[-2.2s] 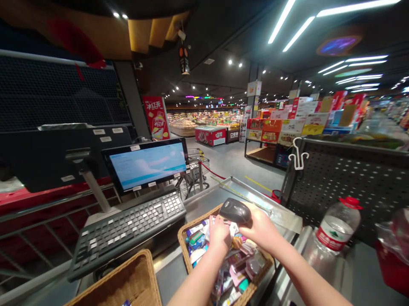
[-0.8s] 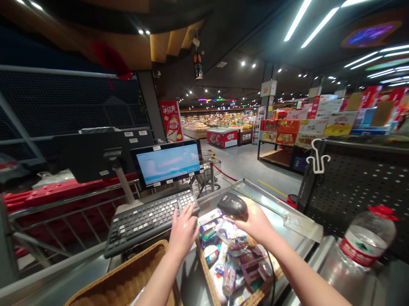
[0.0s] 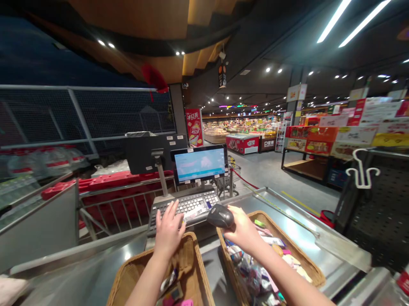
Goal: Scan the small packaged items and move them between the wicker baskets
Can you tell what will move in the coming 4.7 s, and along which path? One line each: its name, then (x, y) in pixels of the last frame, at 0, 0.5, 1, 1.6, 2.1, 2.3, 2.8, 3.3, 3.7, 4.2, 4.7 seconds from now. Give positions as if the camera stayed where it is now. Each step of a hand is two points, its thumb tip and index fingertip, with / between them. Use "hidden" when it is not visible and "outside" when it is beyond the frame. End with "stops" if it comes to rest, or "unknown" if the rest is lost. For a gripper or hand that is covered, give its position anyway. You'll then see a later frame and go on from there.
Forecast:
black barcode scanner: (220, 217) (214, 226) (213, 229) (203, 243) (196, 257) (207, 248) (256, 215) (266, 210) (266, 208) (258, 208) (248, 211)
long white packet with blue end: (197, 211) (189, 215) (184, 219) (170, 253) (160, 280) (177, 275) stops
small lilac box: hidden hidden hidden hidden hidden hidden hidden (254, 221) (250, 219) (238, 207) (226, 203)
left hand: (182, 222)/(184, 220) (174, 226)/(177, 223) (171, 229)/(174, 226) (161, 265)/(165, 262) outside/(166, 298) (176, 281)/(179, 269) (248, 245)/(241, 226) (257, 240)/(246, 223) (246, 236)/(239, 222) (231, 222)/(226, 208) (219, 216)/(217, 202)
right hand: (227, 230)/(219, 217) (223, 240)/(214, 229) (221, 243)/(213, 232) (213, 257)/(207, 254) (207, 270)/(204, 267) (218, 260)/(212, 255) (263, 228)/(253, 215) (275, 223)/(265, 212) (270, 218)/(262, 206) (262, 219)/(255, 207) (255, 224)/(247, 210)

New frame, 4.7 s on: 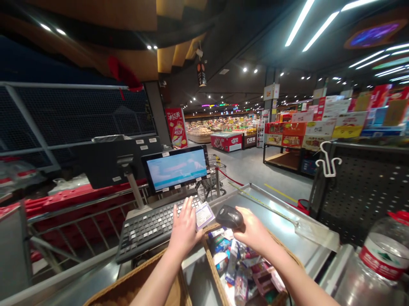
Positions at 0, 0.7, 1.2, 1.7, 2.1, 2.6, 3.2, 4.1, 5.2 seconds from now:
black barcode scanner: (229, 218) (214, 231) (200, 241) (175, 264) (163, 286) (157, 297) (225, 239) (263, 213) (248, 213)
small lilac box: (203, 215) (187, 217) (173, 229) (157, 258) (156, 285) outside outside stops
slim white and blue packet: hidden hidden hidden hidden hidden hidden hidden (243, 226) (221, 217)
left hand: (200, 226)/(197, 210) (178, 232)/(177, 214) (164, 245)/(160, 226) (141, 283)/(140, 260) outside/(138, 289) outside (217, 262)/(219, 241) (253, 240)/(254, 235) (215, 221)/(214, 223)
right hand: (237, 231)/(228, 216) (223, 246)/(213, 230) (209, 257)/(197, 241) (185, 281)/(174, 268) (173, 303)/(164, 296) outside (234, 257)/(222, 242) (270, 225)/(263, 217) (251, 223)/(245, 214)

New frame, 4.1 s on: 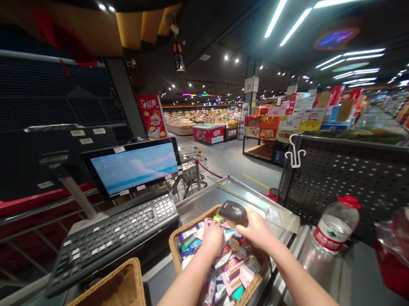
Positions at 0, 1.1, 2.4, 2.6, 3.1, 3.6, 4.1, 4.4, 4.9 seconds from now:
black barcode scanner: (233, 213) (216, 215) (150, 265) (139, 275) outside outside (143, 302) (206, 241) (233, 219)
slim white and blue packet: (216, 224) (192, 218) (134, 245) (123, 257) outside outside outside outside hidden
left hand: (224, 239)/(225, 233) (182, 227)/(181, 229) (103, 272)/(105, 272) (87, 290)/(91, 289) outside outside outside/(147, 305) (206, 268)/(207, 259) (219, 248)/(224, 244)
right hand: (239, 225)/(232, 218) (218, 228)/(213, 217) (161, 282)/(148, 265) (152, 293)/(138, 277) outside outside outside (214, 261)/(205, 247) (241, 235)/(232, 224)

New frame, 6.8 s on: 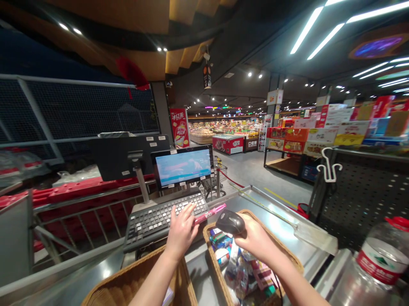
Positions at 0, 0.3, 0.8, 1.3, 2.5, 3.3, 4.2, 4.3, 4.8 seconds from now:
black barcode scanner: (231, 224) (220, 226) (188, 243) (158, 274) (187, 256) (247, 223) (231, 222) (227, 224) (218, 228)
pink candy stick: (210, 213) (201, 217) (176, 235) (150, 277) (149, 295) stops
white egg-shaped candy: hidden hidden hidden hidden hidden (224, 254) (209, 221) (206, 219) (196, 219)
left hand: (196, 223)/(197, 223) (184, 230)/(186, 230) (145, 259)/(150, 257) outside/(119, 305) unknown
right hand: (240, 237)/(229, 226) (229, 240)/(218, 228) (200, 255)/(188, 248) (168, 287)/(159, 274) (195, 273)/(189, 266) (255, 237)/(246, 227) (239, 235)/(229, 224) (236, 237)/(225, 224) (227, 242)/(212, 225)

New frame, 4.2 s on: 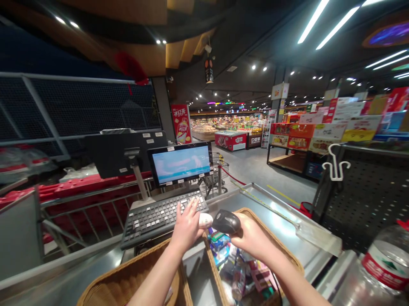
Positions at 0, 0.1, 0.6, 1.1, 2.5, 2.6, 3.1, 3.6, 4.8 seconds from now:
black barcode scanner: (227, 223) (223, 224) (213, 229) (195, 239) (147, 291) (149, 289) (229, 237) (264, 218) (197, 210)
white egg-shaped candy: (205, 220) (202, 218) (192, 218) (174, 228) hidden hidden hidden hidden hidden
orange lollipop: hidden hidden hidden hidden hidden hidden hidden (261, 244) (176, 223)
left hand: (203, 227)/(202, 219) (200, 224)/(199, 217) (190, 225)/(190, 216) (173, 238)/(171, 228) outside/(133, 304) outside/(135, 300) (227, 262)/(229, 238) (255, 250)/(259, 243) (170, 232)/(170, 237)
right hand: (235, 237)/(225, 224) (232, 239)/(221, 225) (222, 244)/(207, 226) (204, 253)/(192, 245) outside/(147, 296) outside/(148, 295) (236, 258)/(226, 241) (271, 234)/(264, 225) (204, 222)/(196, 210)

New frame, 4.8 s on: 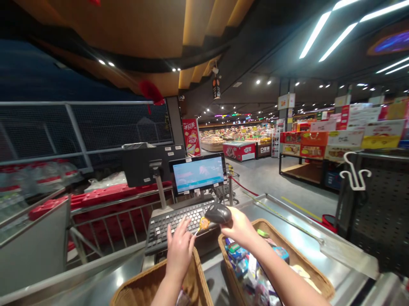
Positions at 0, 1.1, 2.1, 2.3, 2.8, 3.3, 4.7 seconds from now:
black barcode scanner: (219, 215) (193, 243) (167, 282) (174, 283) (250, 236) (279, 224) (230, 219)
orange lollipop: (203, 224) (167, 243) outside outside outside hidden hidden
slim white sachet: hidden hidden hidden hidden hidden (258, 237) (208, 227)
left hand: (193, 236)/(193, 241) (163, 255)/(165, 261) outside outside (248, 270)/(249, 253) (276, 262)/(278, 255) (199, 237)/(201, 235)
right hand: (225, 226)/(217, 214) (201, 257)/(190, 244) (177, 298)/(170, 293) (185, 299)/(180, 295) (259, 254)/(253, 248) (288, 239)/(283, 235) (237, 233)/(229, 219)

